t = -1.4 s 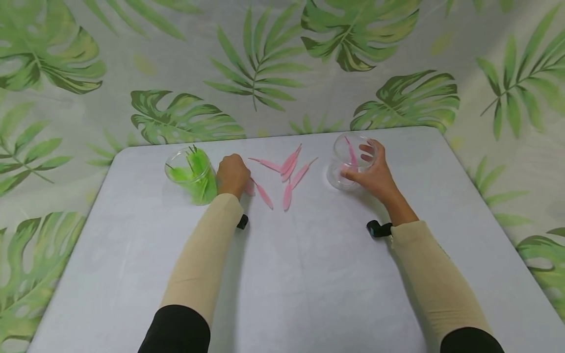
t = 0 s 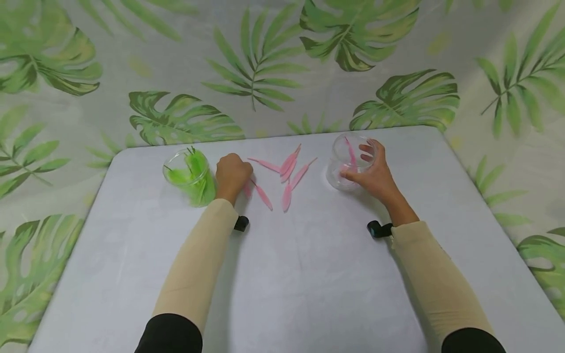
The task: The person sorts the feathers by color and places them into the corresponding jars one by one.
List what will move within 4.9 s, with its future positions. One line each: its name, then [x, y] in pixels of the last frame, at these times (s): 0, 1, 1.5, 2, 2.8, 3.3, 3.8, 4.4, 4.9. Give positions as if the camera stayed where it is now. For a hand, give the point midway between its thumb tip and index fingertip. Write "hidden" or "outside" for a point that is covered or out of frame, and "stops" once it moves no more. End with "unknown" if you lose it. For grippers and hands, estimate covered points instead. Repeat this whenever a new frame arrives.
pink feather: [248, 189] [255, 180] [275, 175] [283, 158] [321, 133] [351, 143] [352, 155] [349, 169] hidden
left hand: [247, 170] [258, 148] [261, 152] [263, 153] [297, 123] [329, 130] [334, 142] [341, 144] [310, 140]

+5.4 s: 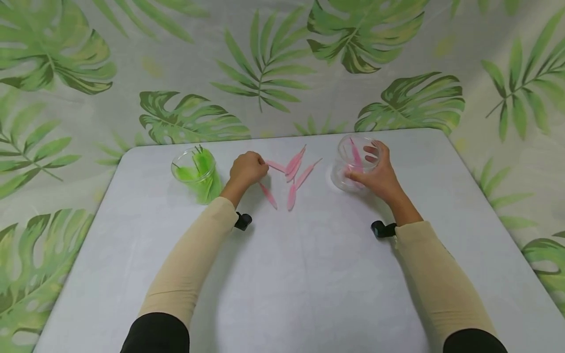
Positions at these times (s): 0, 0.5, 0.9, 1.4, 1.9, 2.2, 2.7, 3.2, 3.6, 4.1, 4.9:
pink feather: [268, 195] [268, 195] [266, 192] [262, 189] [259, 185] [277, 179] [283, 150] [289, 134] [285, 110] [305, 114] [353, 153]
left hand: [268, 170] [260, 181] [262, 181] [261, 170] [269, 158] [275, 155] [272, 138] [271, 125] [264, 103] [285, 113] [335, 144]

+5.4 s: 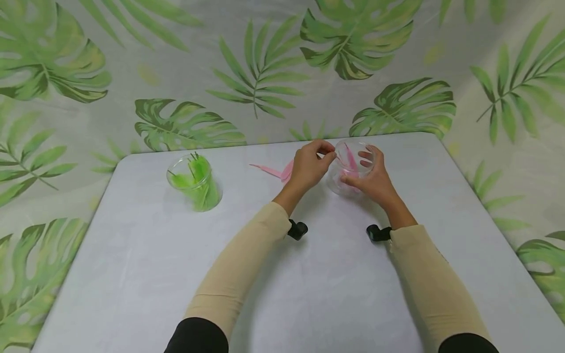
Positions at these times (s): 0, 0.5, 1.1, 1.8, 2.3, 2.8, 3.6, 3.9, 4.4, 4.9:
pink feather: [269, 171] [269, 171] [269, 171] [269, 171] [275, 171] [275, 174] [266, 184] [262, 183] [255, 181] [254, 177]
left hand: [337, 153] [343, 155] [304, 151] [259, 163] [262, 169] [258, 175] [255, 175] [252, 171] [251, 156] [259, 151]

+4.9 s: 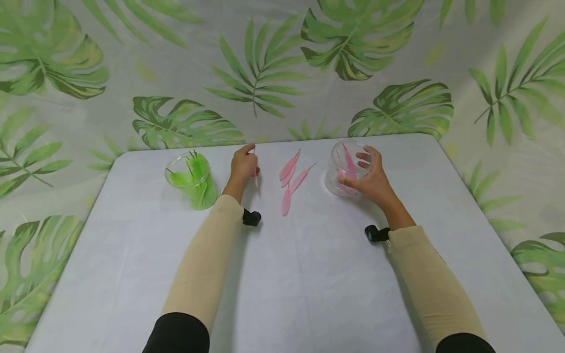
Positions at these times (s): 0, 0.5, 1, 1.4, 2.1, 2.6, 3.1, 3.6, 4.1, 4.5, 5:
pink feather: [256, 176] [263, 165] [282, 157] [298, 129] [321, 111] [347, 140] [349, 159] [348, 168] hidden hidden hidden
left hand: [258, 151] [270, 139] [274, 135] [278, 127] [299, 104] [327, 126] [333, 148] [339, 154] [334, 149] [297, 147] [296, 166]

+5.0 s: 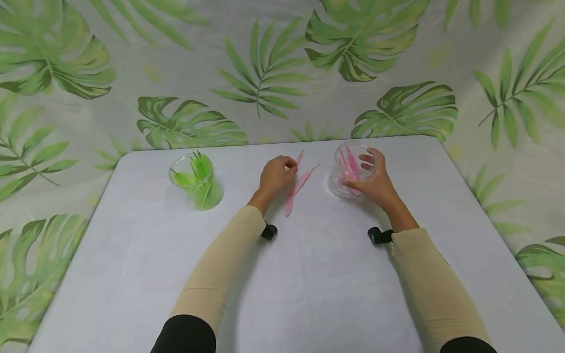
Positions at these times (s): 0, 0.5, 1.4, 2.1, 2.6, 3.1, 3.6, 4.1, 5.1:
pink feather: [303, 180] [307, 178] [314, 173] [302, 172] [291, 171] [277, 159] [292, 156] [320, 153] [342, 165]
left hand: [299, 167] [315, 170] [314, 178] [315, 152] [302, 142] [285, 136] [297, 134] [316, 129] [332, 142]

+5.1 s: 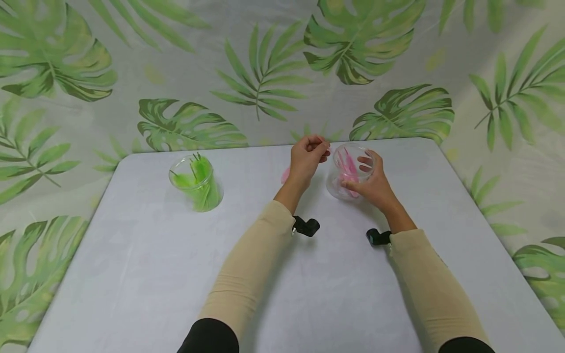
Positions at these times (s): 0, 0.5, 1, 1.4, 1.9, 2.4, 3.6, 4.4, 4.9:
pink feather: [289, 202] [289, 202] [289, 202] [289, 202] [287, 206] [293, 198] [276, 191] [283, 185] [288, 180]
left hand: [330, 143] [333, 154] [334, 159] [296, 180] [293, 192] [292, 197] [307, 191] [303, 184] [293, 164]

